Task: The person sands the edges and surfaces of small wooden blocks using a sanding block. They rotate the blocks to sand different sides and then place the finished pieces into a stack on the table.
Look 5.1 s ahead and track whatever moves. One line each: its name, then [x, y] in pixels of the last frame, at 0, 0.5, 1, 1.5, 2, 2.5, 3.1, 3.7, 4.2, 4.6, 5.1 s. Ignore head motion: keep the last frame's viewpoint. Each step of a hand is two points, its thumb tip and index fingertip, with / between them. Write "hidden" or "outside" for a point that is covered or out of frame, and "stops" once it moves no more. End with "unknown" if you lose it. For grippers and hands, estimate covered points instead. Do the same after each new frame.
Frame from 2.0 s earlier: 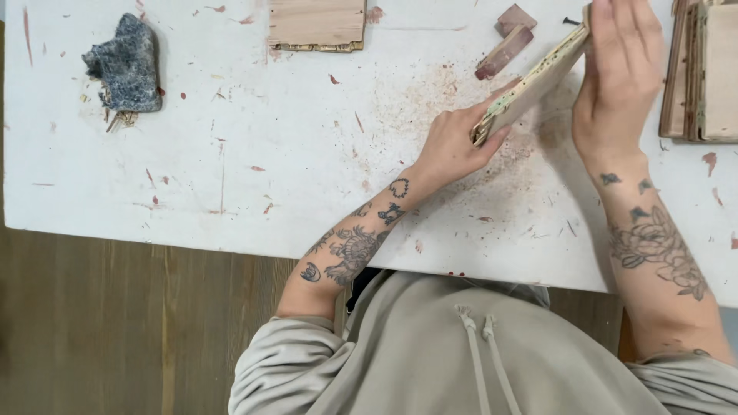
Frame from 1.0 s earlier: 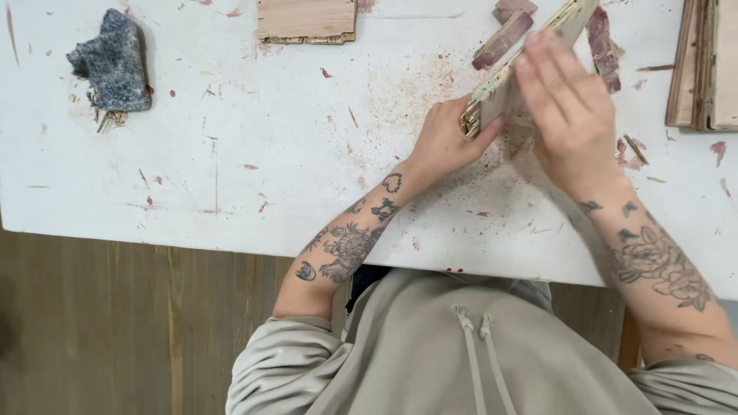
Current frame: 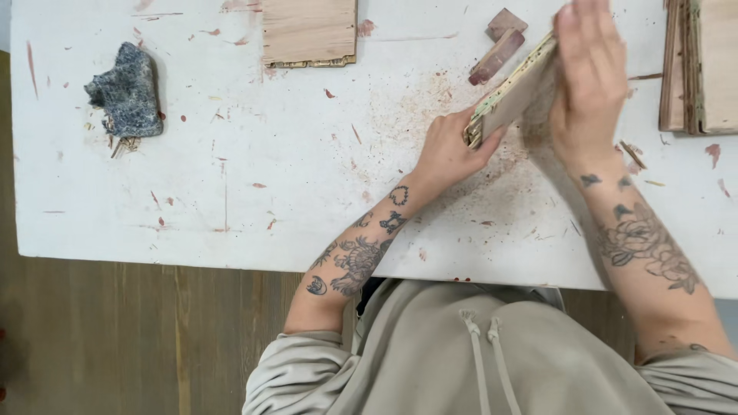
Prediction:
small plywood panel with rough edges: [519, 85] [532, 66] [515, 79] [522, 60] [511, 82] [521, 72] [521, 69] [517, 67] [513, 84] stops
left hand: [505, 129]/[495, 116] [494, 136]/[481, 142] [506, 128]/[484, 137] [494, 133]/[485, 143] [504, 130]/[477, 146] [498, 132]/[465, 149] [491, 136]/[465, 143] [492, 136]/[462, 139] [501, 137]/[468, 140] [501, 133]/[467, 144] [502, 135]/[477, 135]
right hand: [579, 41]/[573, 13] [488, 105]/[478, 90] [586, 28]/outside [490, 104]/[488, 84] [568, 38]/[563, 3] [498, 88]/[500, 70] [486, 116]/[478, 92] [499, 107]/[489, 90] [583, 29]/[558, 4] [585, 27]/outside [558, 85]/[505, 59]

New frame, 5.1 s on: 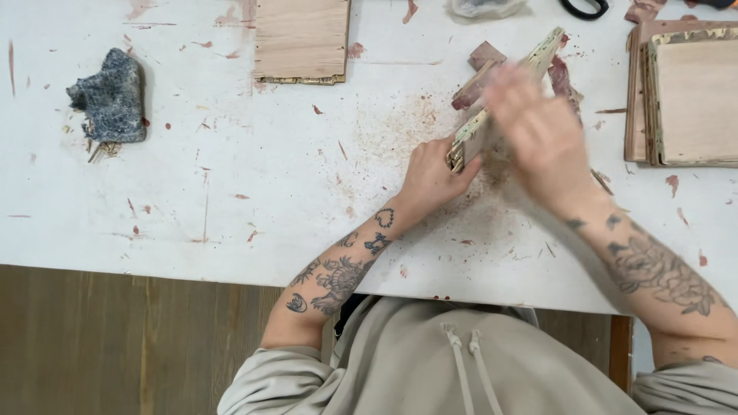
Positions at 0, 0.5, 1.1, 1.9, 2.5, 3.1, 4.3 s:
small plywood panel with rough edges: [498, 108] [501, 98] [501, 97] [504, 96] [496, 102] [493, 109] [481, 104]
left hand: [483, 156]/[459, 155] [481, 160]/[454, 166] [477, 164]/[456, 166] [472, 159]/[459, 151] [478, 156]/[450, 167] [482, 157]/[452, 168] [479, 152]/[465, 143]
right hand: [535, 112]/[486, 85] [485, 129]/[455, 115] [483, 141]/[450, 124] [489, 122]/[470, 111] [493, 109]/[485, 87] [557, 60]/[527, 28] [536, 76]/[524, 40]

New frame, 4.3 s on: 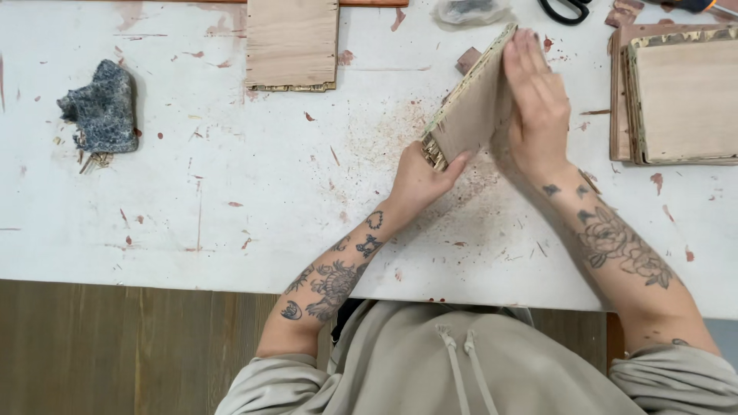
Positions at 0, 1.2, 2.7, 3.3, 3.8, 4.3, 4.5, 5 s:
brown sanding block: hidden hidden [541, 29] [468, 95] [496, 69] [527, 40] [453, 117] hidden
left hand: [472, 155]/[458, 147] [466, 160]/[445, 170] [472, 157]/[440, 169] [482, 157]/[447, 164] [473, 156]/[437, 171] [470, 156]/[436, 162] [467, 159]/[442, 171] [466, 159]/[442, 173]
right hand: [525, 81]/[513, 46] [465, 118]/[448, 92] [524, 56]/[508, 32] [468, 125]/[441, 107] [506, 78]/[491, 55] [505, 68]/[503, 43] [440, 154]/[420, 137] [470, 113]/[449, 95]

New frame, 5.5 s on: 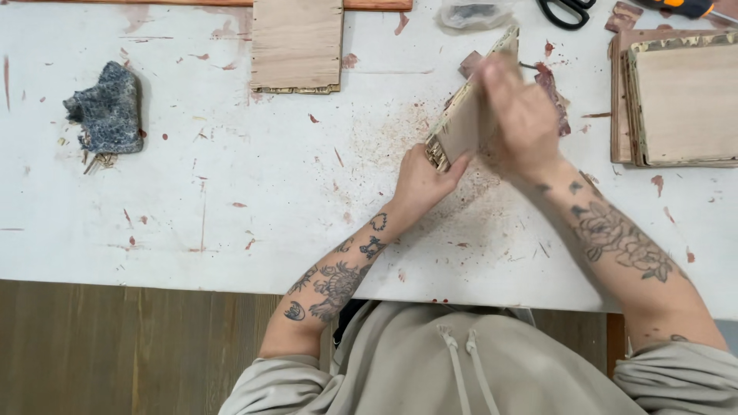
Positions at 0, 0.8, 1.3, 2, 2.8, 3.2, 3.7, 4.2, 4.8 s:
small plywood panel with rough edges: [470, 111] [501, 118] [482, 135] [494, 121] stops
brown sanding block: hidden [531, 99] [522, 123] [513, 145] [521, 145] stops
left hand: [471, 155]/[437, 162] [458, 164]/[476, 123] [450, 136]/[453, 128] [491, 125]/[472, 95] [495, 140]/[471, 106] [497, 137]/[470, 107] [497, 136]/[470, 108] [476, 129]/[470, 107] [475, 129]/[466, 111]
right hand: [486, 88]/[493, 71] [518, 134]/[485, 118] [528, 147]/[517, 126] [514, 146]/[505, 136] [520, 143]/[507, 149] [526, 143]/[511, 145] [530, 146]/[521, 140] [526, 144]/[513, 139] [523, 145]/[513, 153]

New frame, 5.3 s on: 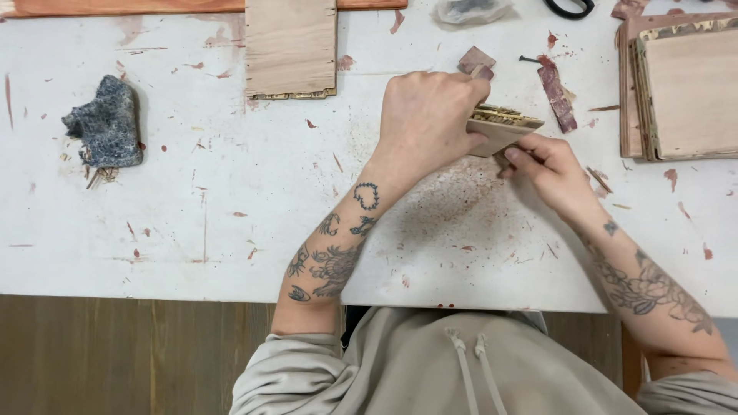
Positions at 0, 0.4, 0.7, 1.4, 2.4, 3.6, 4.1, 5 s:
brown sanding block: [509, 154] [528, 144] [532, 141] [535, 138] [544, 125] [529, 140] [537, 138] [532, 136]
right hand: [509, 151]/[501, 165] [536, 150]/[524, 134] [540, 145]/[530, 130] [545, 145]/[531, 124] [556, 130]/[542, 100] [532, 135]/[505, 108] [553, 142]/[522, 110] [544, 133]/[519, 109]

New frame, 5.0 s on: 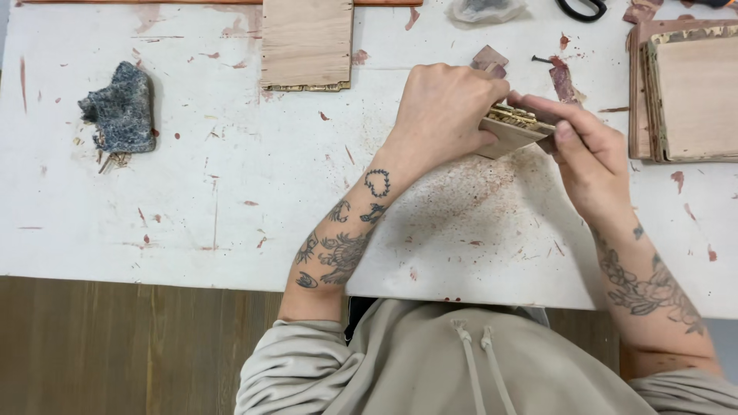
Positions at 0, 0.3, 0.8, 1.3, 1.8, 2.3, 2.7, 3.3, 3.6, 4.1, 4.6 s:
brown sanding block: [547, 130] [555, 131] [544, 133] [551, 144] [549, 131] [532, 153] [537, 148] [559, 137] [557, 137] [549, 134] [562, 138]
right hand: [559, 127]/[534, 103] [574, 130]/[543, 107] [551, 126]/[527, 105] [564, 147]/[547, 118] [560, 135]/[544, 101] [543, 151]/[532, 136] [546, 141]/[532, 132] [574, 136]/[555, 111] [574, 134]/[553, 112] [558, 124]/[536, 103] [585, 136]/[563, 113]

